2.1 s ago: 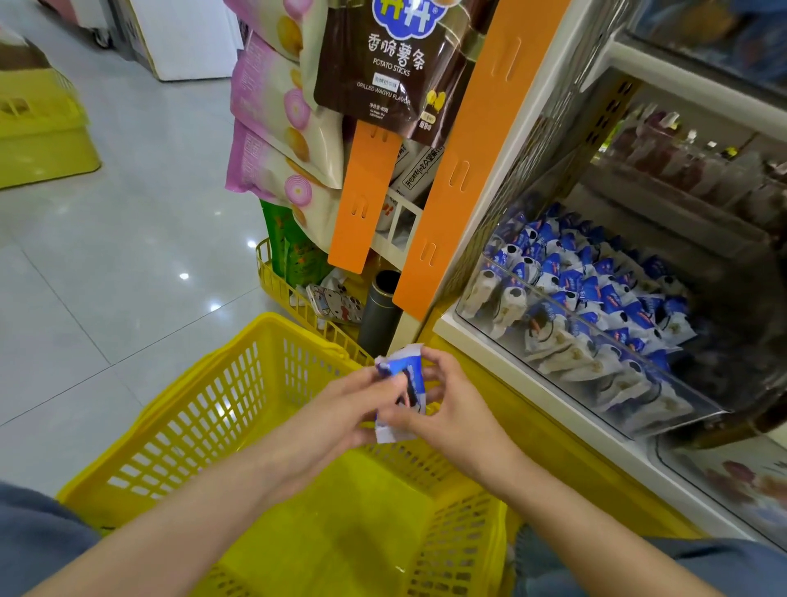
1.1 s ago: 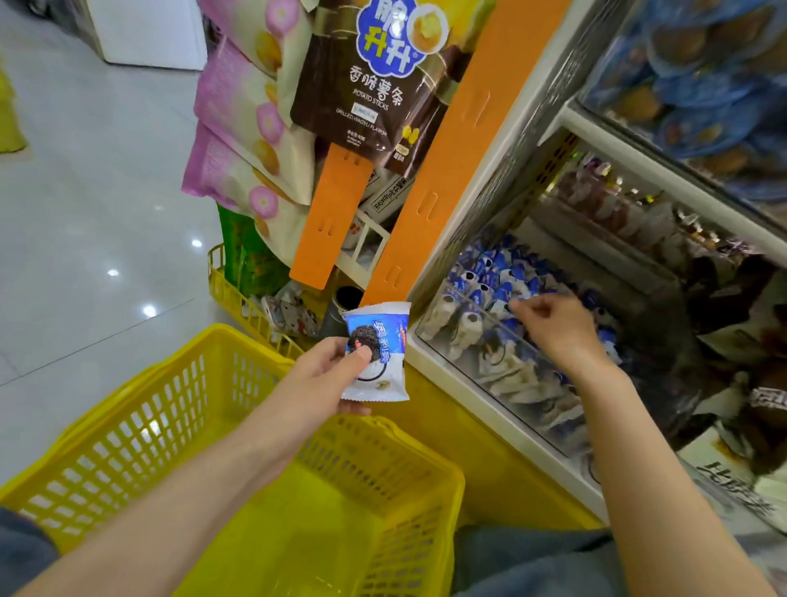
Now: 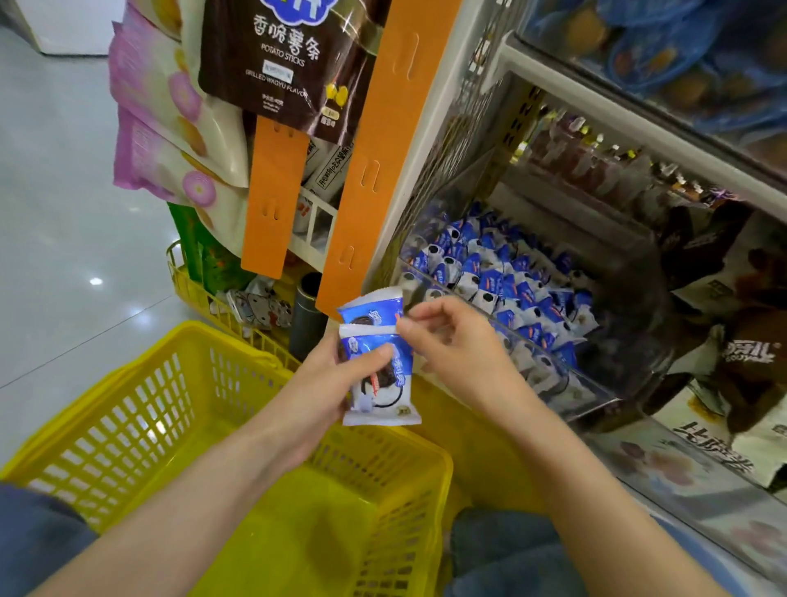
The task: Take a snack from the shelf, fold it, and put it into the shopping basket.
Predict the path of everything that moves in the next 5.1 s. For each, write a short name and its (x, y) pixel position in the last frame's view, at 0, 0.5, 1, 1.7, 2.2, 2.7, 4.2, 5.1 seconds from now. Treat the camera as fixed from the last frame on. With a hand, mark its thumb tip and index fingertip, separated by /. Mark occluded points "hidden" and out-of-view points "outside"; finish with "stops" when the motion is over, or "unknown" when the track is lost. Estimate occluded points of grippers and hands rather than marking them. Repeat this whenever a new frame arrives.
blue and white cookie packet: (374, 313) (489, 262) (460, 305) (451, 321) stops
blue and white cookie packet: (378, 375) (378, 362) (372, 368) (374, 374) (369, 361) (354, 392) (359, 376) (356, 361)
left hand: (393, 350)/(394, 324) (390, 335)/(400, 324) (380, 337)/(388, 329) (381, 344)/(387, 337) (366, 329)/(383, 319) (357, 330)/(365, 350) (328, 339)/(319, 354) (342, 353)/(333, 335)
right hand: (395, 317)/(403, 316) (523, 230)/(515, 241) (458, 291)/(465, 300) (449, 285)/(455, 288) (411, 281)/(406, 280) (358, 347)/(367, 350) (360, 337)/(363, 343) (366, 338)/(358, 339)

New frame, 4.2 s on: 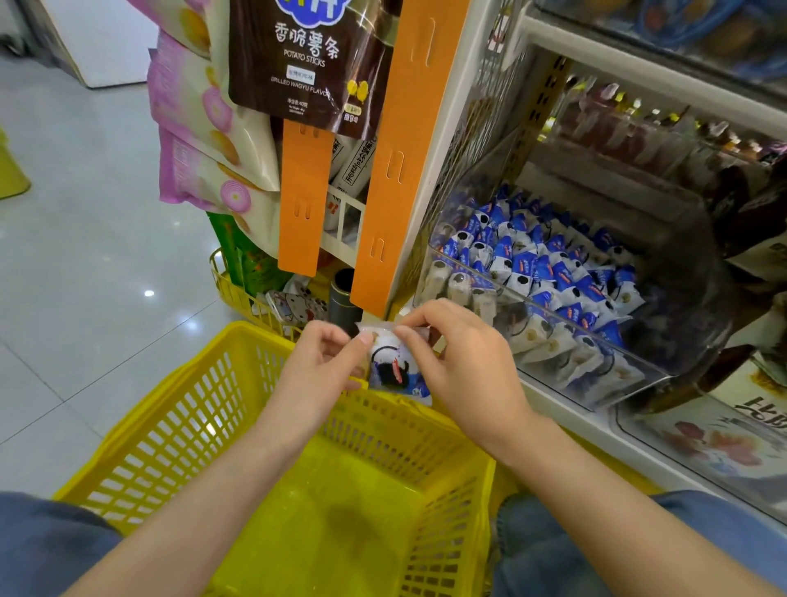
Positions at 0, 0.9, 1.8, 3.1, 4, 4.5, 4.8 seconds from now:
blue and white cookie packet: (397, 364) (392, 351) (389, 369) (420, 330) (438, 322) (430, 299) (471, 312)
blue and white cookie packet: hidden hidden hidden hidden (549, 307) (434, 350) (449, 376)
left hand: (365, 330)/(357, 345) (379, 342)/(370, 326) (373, 356)/(388, 334) (416, 335)/(436, 323) (437, 330)/(436, 309) (442, 313)/(462, 315) (478, 359)/(479, 324)
right hand: (395, 326)/(399, 332) (402, 327)/(393, 329) (382, 354)/(384, 330) (432, 307)/(430, 311) (551, 277)/(545, 284) (457, 322)/(453, 323) (478, 297)/(476, 282)

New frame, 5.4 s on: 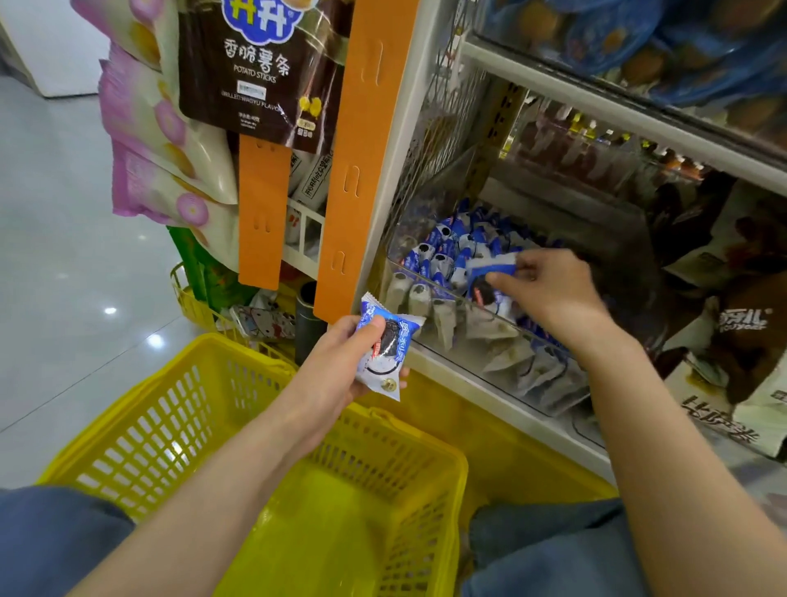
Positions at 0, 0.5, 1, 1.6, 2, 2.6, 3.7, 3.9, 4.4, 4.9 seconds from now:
blue and white cookie packet: (492, 293) (477, 315) stops
blue and white cookie packet: (385, 346) (384, 351) (392, 358) (386, 381) (403, 328) (373, 393) (389, 344) (359, 347) (380, 356) (384, 357)
left hand: (383, 319)/(395, 326) (377, 318)/(389, 326) (389, 336)/(407, 319) (378, 325)/(386, 351) (397, 346)/(382, 324) (377, 351)/(380, 367) (352, 340)/(355, 356) (338, 322)/(379, 347) (369, 339)/(398, 336) (377, 360)/(385, 322)
right hand: (485, 274)/(502, 285) (457, 280)/(469, 293) (402, 319)/(398, 318) (385, 341)/(386, 338) (435, 303)/(435, 306) (384, 362)/(379, 350) (411, 328)/(412, 326) (379, 370)/(378, 367) (394, 342)/(366, 346) (375, 348)/(381, 334)

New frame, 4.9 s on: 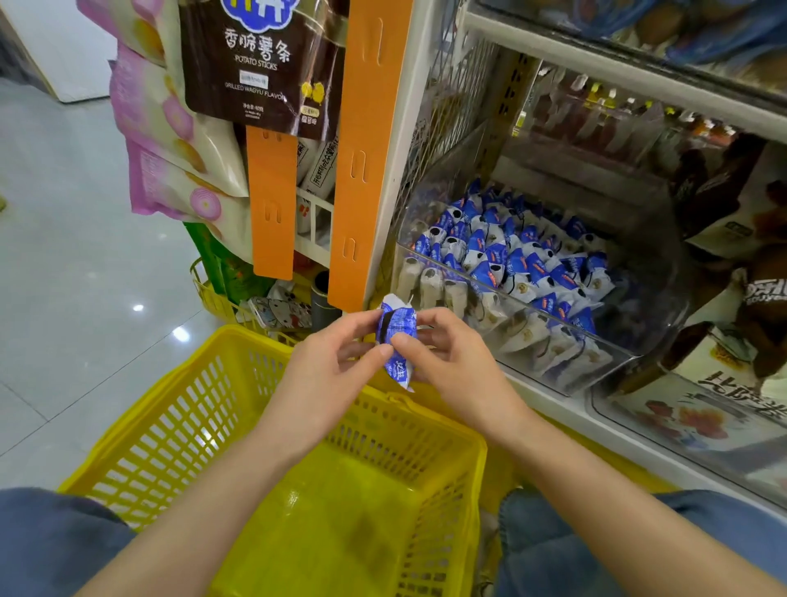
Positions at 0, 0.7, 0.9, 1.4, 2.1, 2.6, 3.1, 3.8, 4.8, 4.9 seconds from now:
blue and white cookie packet: (397, 341) (384, 335) (400, 337) (437, 293) (450, 295) (441, 298) (460, 279) (522, 292) hidden hidden
blue and white cookie packet: hidden hidden hidden hidden (547, 312) (499, 266) (441, 331) (415, 300) (418, 327) (410, 336)
left hand: (391, 345)/(397, 306) (358, 323)/(391, 314) (409, 336)/(424, 328) (452, 309)/(449, 277) (462, 298)/(458, 273) (426, 267)/(463, 279) (477, 326)/(477, 283) (431, 279)/(426, 255) (434, 327)/(432, 294) (427, 342)/(420, 305)
right hand: (388, 333)/(394, 319) (393, 333)/(403, 299) (410, 324)/(408, 310) (509, 254)/(500, 240) (536, 296)/(543, 296) (534, 232)/(532, 231) (465, 282)/(449, 278) (503, 285)/(534, 293) (419, 290)/(419, 282) (417, 306)/(414, 308)

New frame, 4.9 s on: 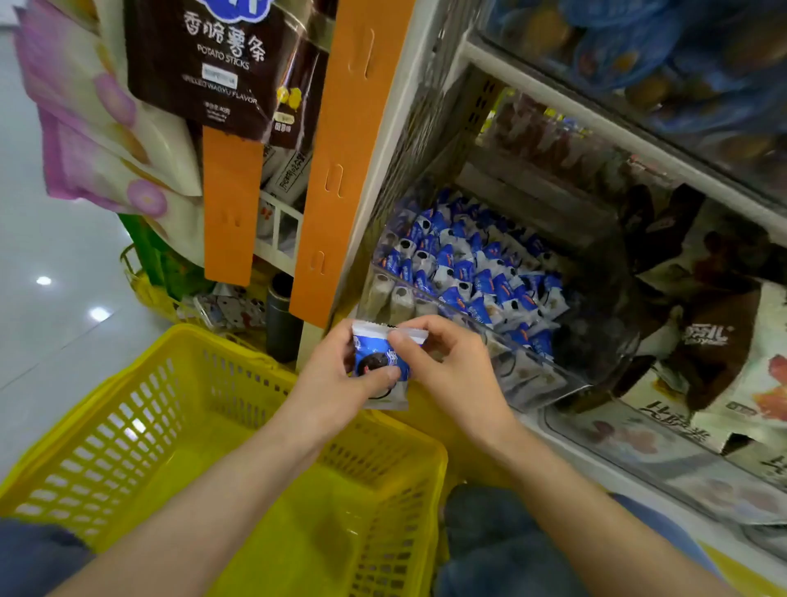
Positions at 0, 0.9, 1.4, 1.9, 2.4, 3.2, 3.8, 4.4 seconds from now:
blue and white cookie packet: (382, 363) (366, 383) (328, 409) (325, 433) (353, 377) (330, 393) (334, 413) (340, 405)
left hand: (400, 369)/(393, 330) (373, 393)/(358, 364) (319, 379)/(323, 370) (322, 374)/(319, 405) (309, 371)/(326, 393) (308, 388)/(306, 357) (322, 390)/(334, 356) (321, 402)/(334, 354)
right hand: (391, 332)/(388, 334) (385, 348)/(381, 356) (328, 428)/(327, 390) (329, 394)/(324, 393) (368, 355)/(367, 356) (343, 379)/(326, 375) (325, 403)/(327, 391) (331, 393)/(330, 374)

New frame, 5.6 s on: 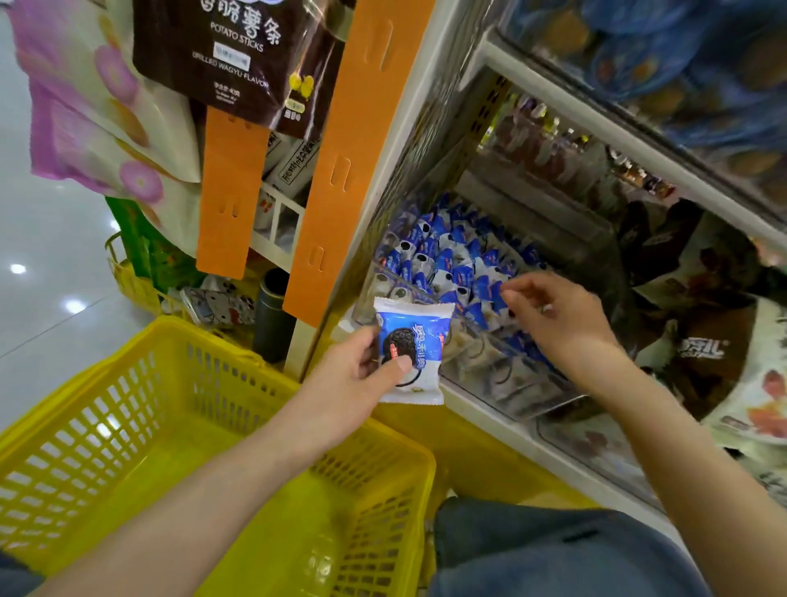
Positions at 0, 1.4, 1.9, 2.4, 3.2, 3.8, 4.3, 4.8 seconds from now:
blue and white cookie packet: (409, 351) (443, 320) (545, 291) (520, 343) (493, 330) hidden hidden hidden
blue and white cookie packet: hidden (424, 379) (415, 361) (414, 358) (410, 368) (378, 386) (350, 409) (339, 370)
left hand: (408, 356)/(417, 327) (458, 380)/(455, 339) (445, 361)/(441, 325) (444, 358)/(441, 317) (439, 364)/(434, 335) (394, 374)/(393, 346) (351, 355)/(353, 381) (325, 360)/(319, 348)
right hand: (504, 287)/(496, 284) (476, 324)/(473, 306) (544, 268)/(550, 276) (505, 348)/(522, 352) (478, 307)/(492, 329) (383, 347)/(384, 356) (353, 372)/(359, 372) (371, 363)/(368, 370)

